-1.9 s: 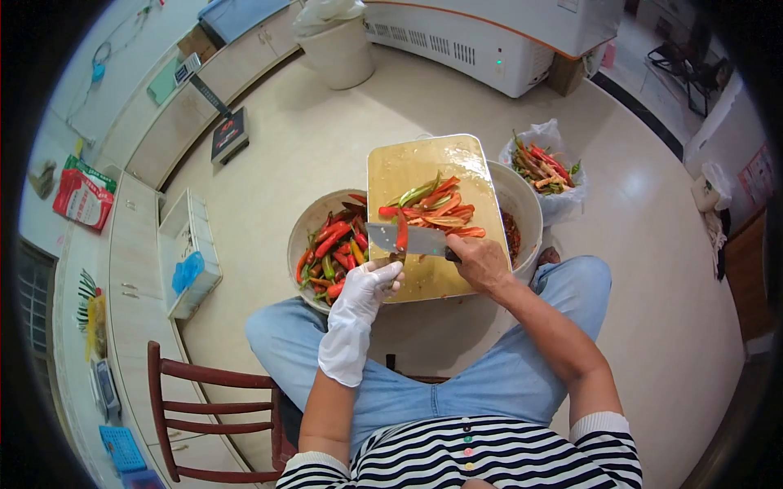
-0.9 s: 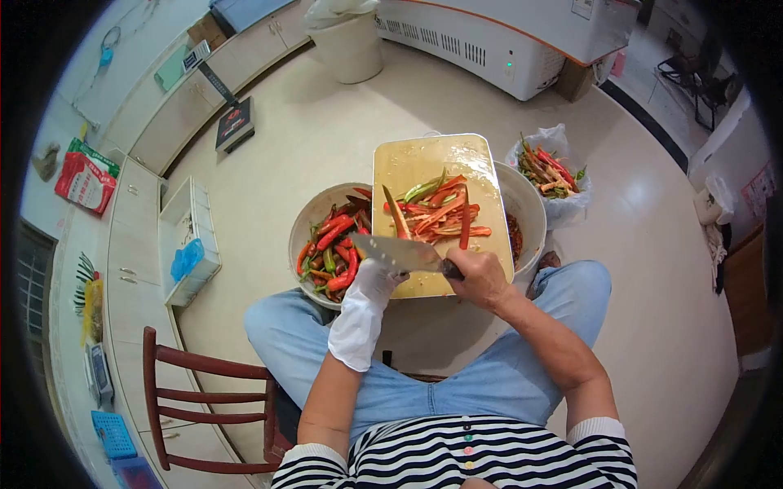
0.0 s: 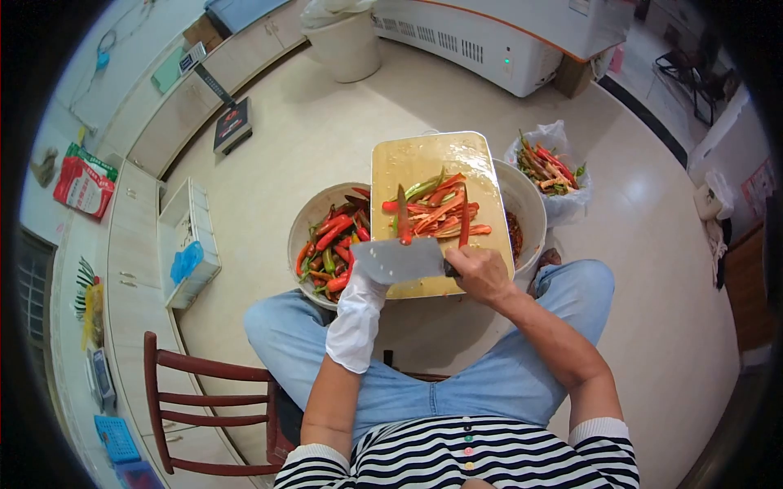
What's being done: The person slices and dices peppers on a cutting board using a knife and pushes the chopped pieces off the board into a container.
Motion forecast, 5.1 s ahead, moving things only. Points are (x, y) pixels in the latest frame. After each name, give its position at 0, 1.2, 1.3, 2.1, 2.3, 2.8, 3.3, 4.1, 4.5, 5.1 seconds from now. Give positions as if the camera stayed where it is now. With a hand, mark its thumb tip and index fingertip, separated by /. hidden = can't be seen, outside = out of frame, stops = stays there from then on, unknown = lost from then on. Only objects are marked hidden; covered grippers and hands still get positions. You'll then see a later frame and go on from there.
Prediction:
cleaver with a black handle: (407, 260) (400, 268) (400, 267) (445, 214) (522, 198) (599, 184) (577, 181) (551, 170) (519, 166) (497, 160)
dark red chili pepper: (404, 220) (401, 225) (401, 225) (393, 221) (457, 167) hidden hidden hidden hidden hidden
left hand: (392, 261)/(394, 252) (383, 261)/(391, 259) (373, 258)/(384, 255) (397, 239)/(394, 248) (454, 196)/(443, 202) (493, 220)/(467, 214) (463, 244)/(449, 240) (391, 195)/(385, 188) (348, 240)/(344, 234) (340, 234)/(339, 234)
right hand: (457, 262)/(457, 261) (446, 273)/(451, 266) (447, 272)/(450, 266) (468, 245)/(475, 243) (516, 229)/(518, 228) (577, 209)/(579, 219) (559, 209)/(563, 218) (536, 203)/(543, 212) (509, 199)/(516, 206) (491, 194)/(499, 202)

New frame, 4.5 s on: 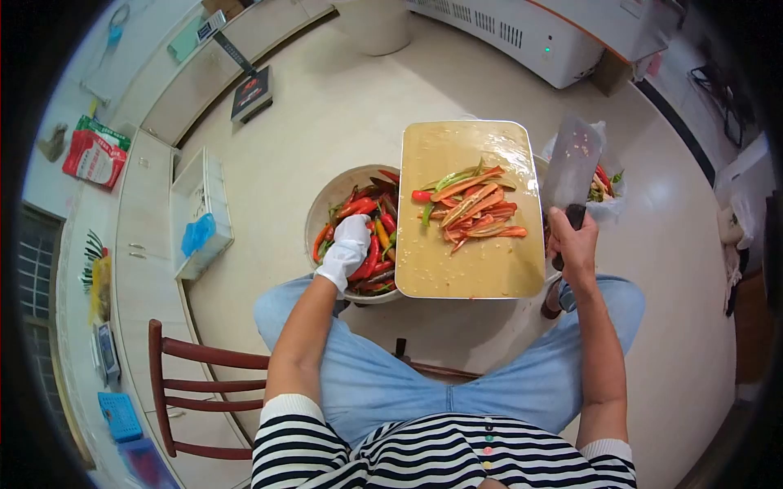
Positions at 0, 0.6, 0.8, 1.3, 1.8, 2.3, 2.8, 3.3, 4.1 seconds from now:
cleaver with a black handle: (570, 175) (547, 163) (542, 164) (543, 171) (506, 193) (469, 222) (443, 252) (426, 251) (438, 237)
bright red chili pepper: hidden hidden hidden (353, 212) (381, 203) (403, 238) (408, 251) (410, 250) (380, 259)
left hand: (371, 227)/(367, 221) (362, 218)/(361, 218) (367, 222)/(365, 218) (339, 206)/(342, 215) (379, 225)/(371, 207) (402, 244)/(410, 239) (400, 259)/(403, 257) (405, 259)/(408, 259) (385, 263)/(376, 252)
right hand: (555, 209)/(562, 218) (536, 200)/(543, 210) (533, 203)/(541, 211) (534, 210)/(544, 222) (509, 236)/(515, 245) (482, 263)/(495, 263) (462, 275)/(478, 276) (447, 274)/(463, 276) (459, 270)/(474, 265)

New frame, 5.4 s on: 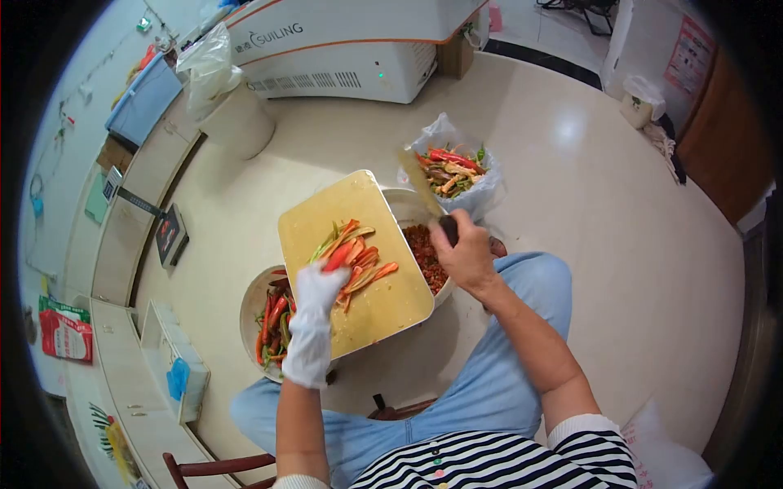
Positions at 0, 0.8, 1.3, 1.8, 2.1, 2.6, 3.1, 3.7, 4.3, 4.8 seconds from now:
cleaver with a black handle: (427, 196) (341, 271) (319, 328) (324, 301) (348, 286) (318, 305) (336, 301) (337, 287) (317, 345) (316, 341)
bright red chili pepper: (338, 257) (317, 278) (319, 286) (312, 295) (298, 307) (304, 314) (307, 324) (304, 322) (311, 309) (318, 306)
left hand: (346, 269)/(341, 269) (313, 295)/(323, 277) (290, 328)/(300, 315) (313, 319)/(315, 306) (298, 329)/(306, 318) (307, 326)/(311, 312) (308, 345)/(313, 329) (300, 344)/(307, 337) (288, 339)/(304, 325) (309, 338)/(311, 325)
right hand: (434, 225)/(447, 223) (370, 298)/(383, 287) (363, 328)/(362, 317) (366, 308)/(366, 298) (370, 302)/(375, 291) (356, 317)/(360, 305) (370, 305)/(369, 299) (367, 308)/(372, 297) (362, 333)/(358, 329) (359, 333)/(357, 326)

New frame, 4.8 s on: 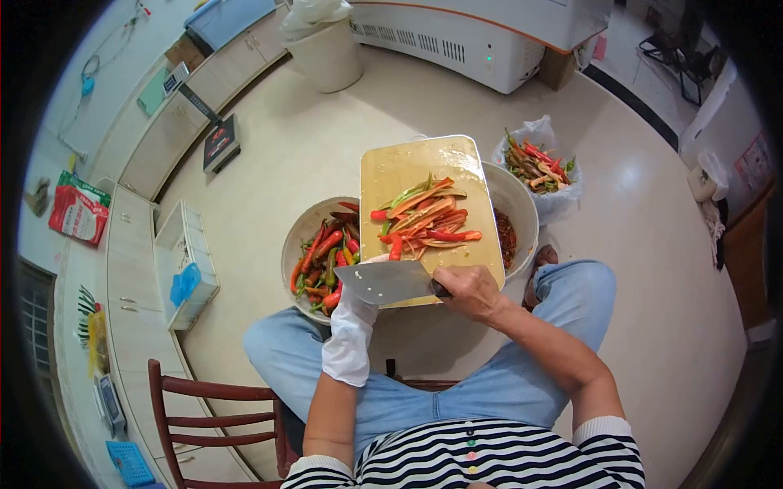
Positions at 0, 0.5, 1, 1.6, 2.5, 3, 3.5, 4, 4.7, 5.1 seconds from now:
cleaver with a black handle: (391, 282) (426, 242) (406, 268) (410, 263) (409, 274) (402, 278) (415, 267) (428, 252) (439, 253) (447, 261)
bright red chili pepper: (395, 248) (392, 257) (397, 275) (385, 281) (403, 260) (400, 262) (399, 269) (404, 273) (423, 178) hidden
left hand: (375, 278)/(379, 265) (387, 278)/(390, 274) (392, 286)/(399, 284) (377, 297)/(379, 302) (397, 278)/(396, 268) (386, 267)/(390, 272) (400, 276)/(388, 270) (400, 290)/(386, 281) (417, 204)/(401, 192) (518, 135)/(496, 111)
right hand: (439, 288)/(443, 280) (456, 264)/(464, 252) (441, 285)/(450, 275) (448, 278)/(454, 270) (452, 284)/(455, 275) (443, 290)/(450, 281) (455, 283)/(458, 273) (453, 278)/(464, 271) (454, 282)/(462, 280) (460, 285)/(466, 280)

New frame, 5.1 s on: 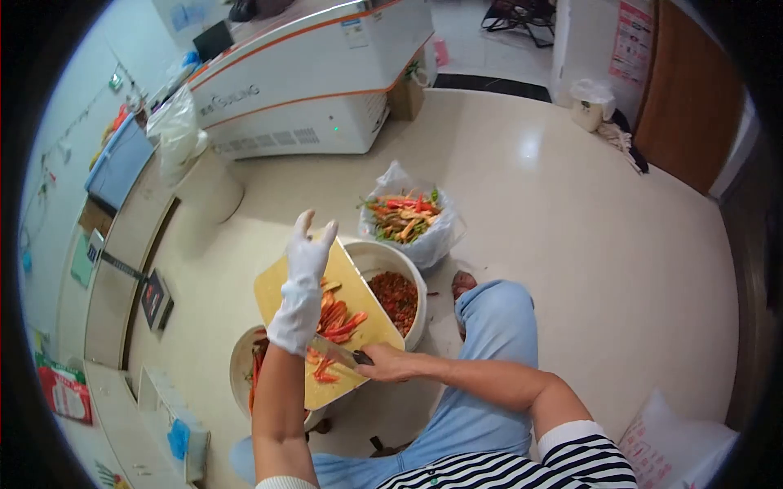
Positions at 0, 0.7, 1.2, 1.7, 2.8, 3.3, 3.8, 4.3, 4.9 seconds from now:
cleaver with a black handle: (339, 353) (355, 295) (363, 289) (360, 284) (353, 292) (357, 280) (353, 285) (339, 295) (331, 296)
pile of sliced pepper strips: (334, 320) (334, 320) (322, 318) (326, 319) (327, 325) (327, 327) (325, 325) (324, 324) (320, 329)
left hand: (333, 225)/(310, 211) (330, 372)/(325, 365) (314, 332)/(287, 308) (334, 338)/(302, 286) (334, 334)/(302, 311) (295, 317)/(289, 311) (338, 338)/(299, 293) (340, 323)/(305, 297) (339, 322)/(309, 298)
right hand: (357, 368)/(366, 360) (368, 319)/(375, 322) (374, 315)/(384, 317) (373, 310)/(382, 312) (365, 315)/(374, 319) (367, 303)/(377, 306) (364, 306)/(375, 309) (357, 317)/(370, 311) (347, 317)/(361, 310)

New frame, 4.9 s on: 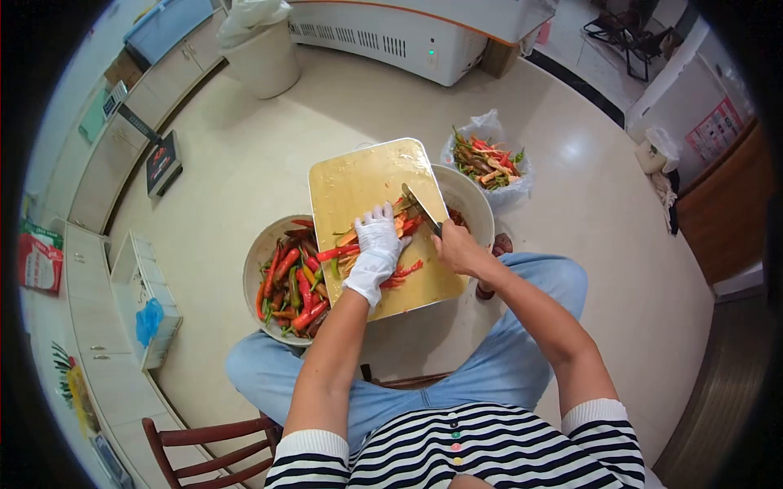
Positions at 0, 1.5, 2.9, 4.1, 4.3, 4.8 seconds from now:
cleaver with a black handle: (423, 211) (419, 214) (414, 220) (411, 223) (411, 223) (406, 219)
left hand: (408, 240)/(387, 204) (409, 242)/(387, 210) (408, 238)/(385, 213) (404, 248)/(378, 218) stops

